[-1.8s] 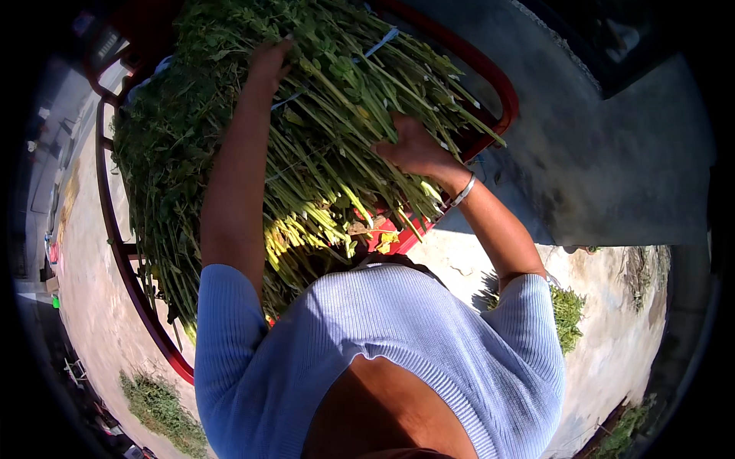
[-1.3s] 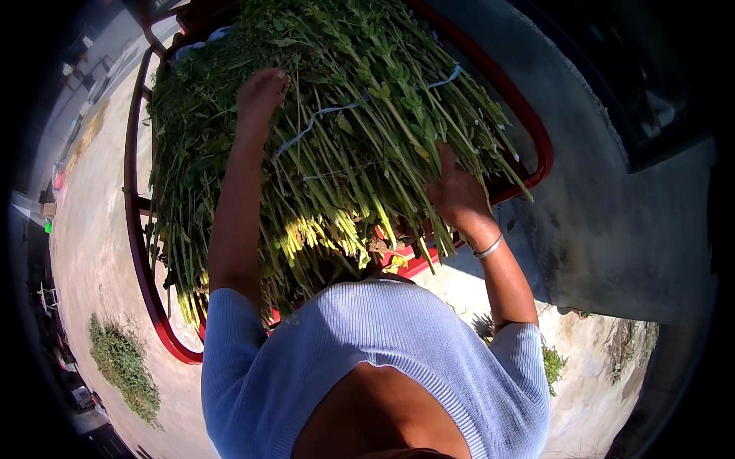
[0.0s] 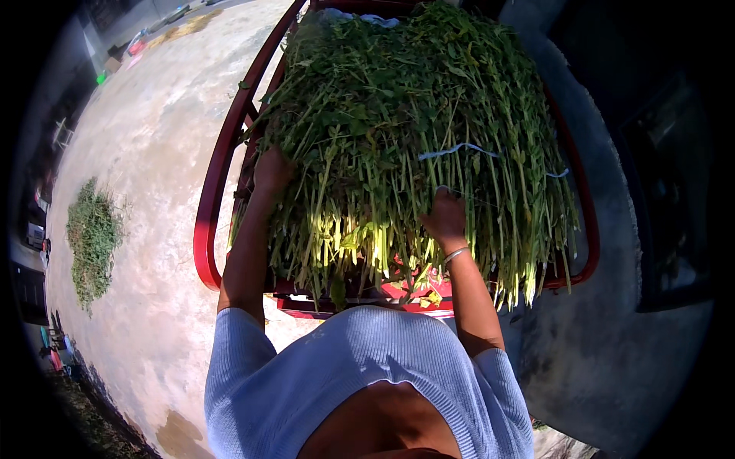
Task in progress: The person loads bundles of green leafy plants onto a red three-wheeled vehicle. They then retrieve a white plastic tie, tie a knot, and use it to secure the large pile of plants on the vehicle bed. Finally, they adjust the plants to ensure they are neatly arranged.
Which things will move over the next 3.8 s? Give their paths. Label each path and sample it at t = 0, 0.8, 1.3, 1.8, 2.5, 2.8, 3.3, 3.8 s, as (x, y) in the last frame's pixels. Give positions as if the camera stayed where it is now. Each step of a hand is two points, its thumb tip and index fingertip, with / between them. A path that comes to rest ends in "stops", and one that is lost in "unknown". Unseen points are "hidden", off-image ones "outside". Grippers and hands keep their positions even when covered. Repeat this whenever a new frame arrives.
bunch of green leafy stalks: (427, 143) (426, 135) (406, 151) (392, 162) (380, 163) (391, 161) (389, 156) (393, 150)
left hand: (292, 163)/(279, 158) (296, 153)/(284, 136) (395, 225)/(406, 225) (374, 221)/(394, 215) (367, 229)/(378, 232) (379, 225)/(383, 232) (379, 211)/(396, 215) (381, 217)/(397, 225)
right hand: (427, 213)/(444, 196) (426, 174)/(426, 160) (416, 187)/(411, 190) (400, 213)/(396, 196) (402, 193)/(408, 200) (391, 220)/(397, 228) (422, 193)/(431, 204) (384, 170)/(402, 161)

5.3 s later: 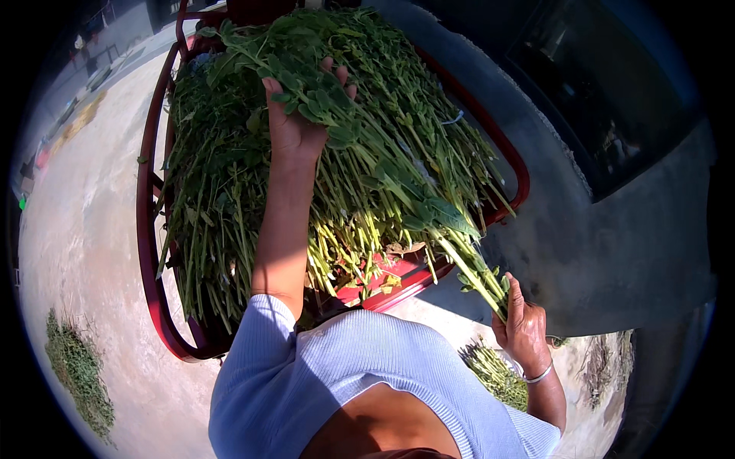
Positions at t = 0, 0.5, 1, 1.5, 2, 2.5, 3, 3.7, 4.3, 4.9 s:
bunch of green leafy stalks: (373, 155) (427, 112) (421, 143) (441, 142) (412, 142) (403, 131) (403, 131) hidden hidden hidden
left hand: (258, 81)/(309, 55) (394, 9)/(373, 11) (373, 77)/(356, 72) (374, 139)/(374, 137) (365, 173)/(366, 174) (314, 157)/(312, 157) (308, 207)/(299, 198) (289, 235)/(285, 226) (294, 229)/(288, 220) (286, 205)/(300, 203)
right hand: (501, 312)/(513, 270) (465, 217)/(482, 179) (458, 206)/(458, 184) (467, 166)/(464, 142) (444, 177)/(447, 160) (448, 189)/(462, 161) (396, 174)/(394, 154) (304, 190)/(316, 158) (304, 183)/(307, 174) (300, 189)/(306, 195)

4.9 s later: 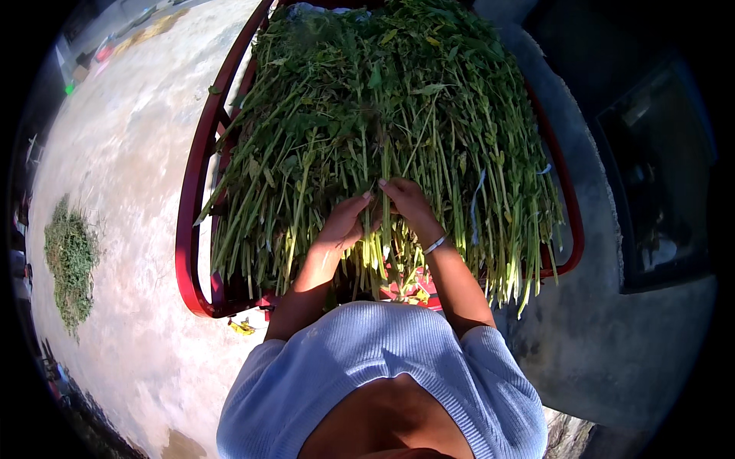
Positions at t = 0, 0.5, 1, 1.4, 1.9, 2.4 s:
left hand: (362, 195)/(376, 197) (352, 192)/(376, 189) (375, 209)/(381, 199) (367, 203)/(382, 205) (376, 207)/(382, 207) (369, 202)/(380, 205)
right hand: (382, 183)/(383, 190) (387, 166)/(402, 166) (390, 139)/(400, 147) (395, 178)/(394, 192) (382, 148)/(387, 161) (384, 224)/(385, 221)

